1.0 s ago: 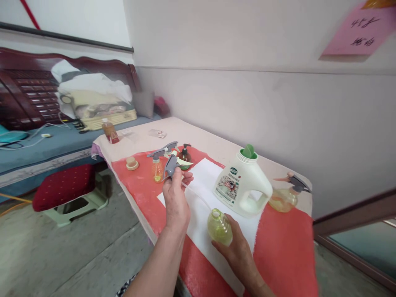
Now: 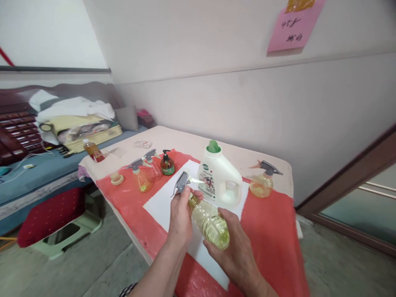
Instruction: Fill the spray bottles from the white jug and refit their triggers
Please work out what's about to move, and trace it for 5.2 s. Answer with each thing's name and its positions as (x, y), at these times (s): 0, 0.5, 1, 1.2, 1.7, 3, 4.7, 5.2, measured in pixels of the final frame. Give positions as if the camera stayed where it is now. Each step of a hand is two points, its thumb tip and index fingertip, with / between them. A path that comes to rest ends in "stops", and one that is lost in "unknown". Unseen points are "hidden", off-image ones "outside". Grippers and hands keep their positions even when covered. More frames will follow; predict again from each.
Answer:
yellow ribbed spray bottle: (210, 223) (212, 223) (211, 234) (214, 240) (206, 229) (198, 220) (281, 201) (281, 201)
grey and pale green spray trigger: (183, 182) (186, 182) (188, 181) (190, 181) (181, 181) (174, 191) (302, 181) (302, 181)
left hand: (188, 186)/(194, 192) (191, 187)/(200, 193) (193, 188)/(201, 194) (194, 189)/(201, 196) (187, 187)/(193, 193) (192, 192)/(195, 195) (213, 207)/(211, 199) (163, 182)/(160, 180)
right hand: (212, 237)/(219, 210) (212, 235)/(219, 207) (215, 239)/(212, 213) (227, 225)/(210, 223) (215, 229)/(211, 219) (205, 249)/(215, 208) unknown

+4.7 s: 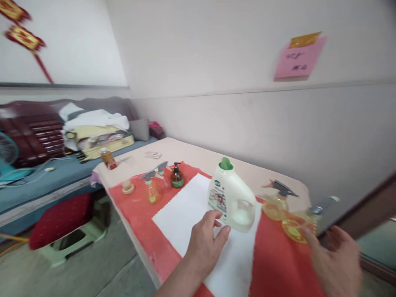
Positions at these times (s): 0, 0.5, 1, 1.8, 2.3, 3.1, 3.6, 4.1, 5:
yellow ribbed spray bottle: (152, 192) (152, 192) (151, 194) (235, 270) (216, 247) (222, 251) (218, 242) (210, 241) (200, 240)
grey and orange spray trigger: (148, 176) (148, 176) (146, 177) (205, 204) (195, 201) (194, 197) (192, 194) (145, 189) (124, 191)
left hand: (225, 226)/(223, 217) (175, 195)/(172, 193) (153, 178)/(152, 182) (213, 207)/(219, 219) (205, 205)/(209, 215) (202, 202)/(208, 207) (199, 200)/(203, 200) (151, 188)/(155, 189) (130, 187)/(135, 189)

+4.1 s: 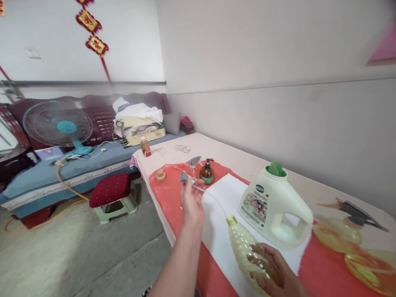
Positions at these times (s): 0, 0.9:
yellow ribbed spray bottle: (246, 247) (228, 240)
grey and orange spray trigger: (185, 178) (165, 175)
left hand: (191, 178)/(194, 180) (172, 174)/(176, 176)

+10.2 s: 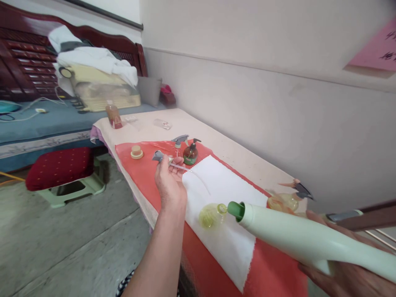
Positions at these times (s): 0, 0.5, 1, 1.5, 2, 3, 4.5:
white detergent jug: hidden (275, 206) (244, 182) stops
yellow ribbed spray bottle: (212, 216) (212, 216) (212, 216) (213, 219) (232, 226) (252, 229) (281, 260)
grey and orange spray trigger: (160, 158) (163, 157) (167, 157) (179, 155) (205, 158) (243, 187) (246, 188)
left hand: (165, 155)/(170, 158) (169, 155)/(173, 158) (175, 154)/(178, 158) (188, 156)/(190, 157) (215, 165)/(217, 166) (253, 199)/(253, 196) (253, 200)/(256, 199)

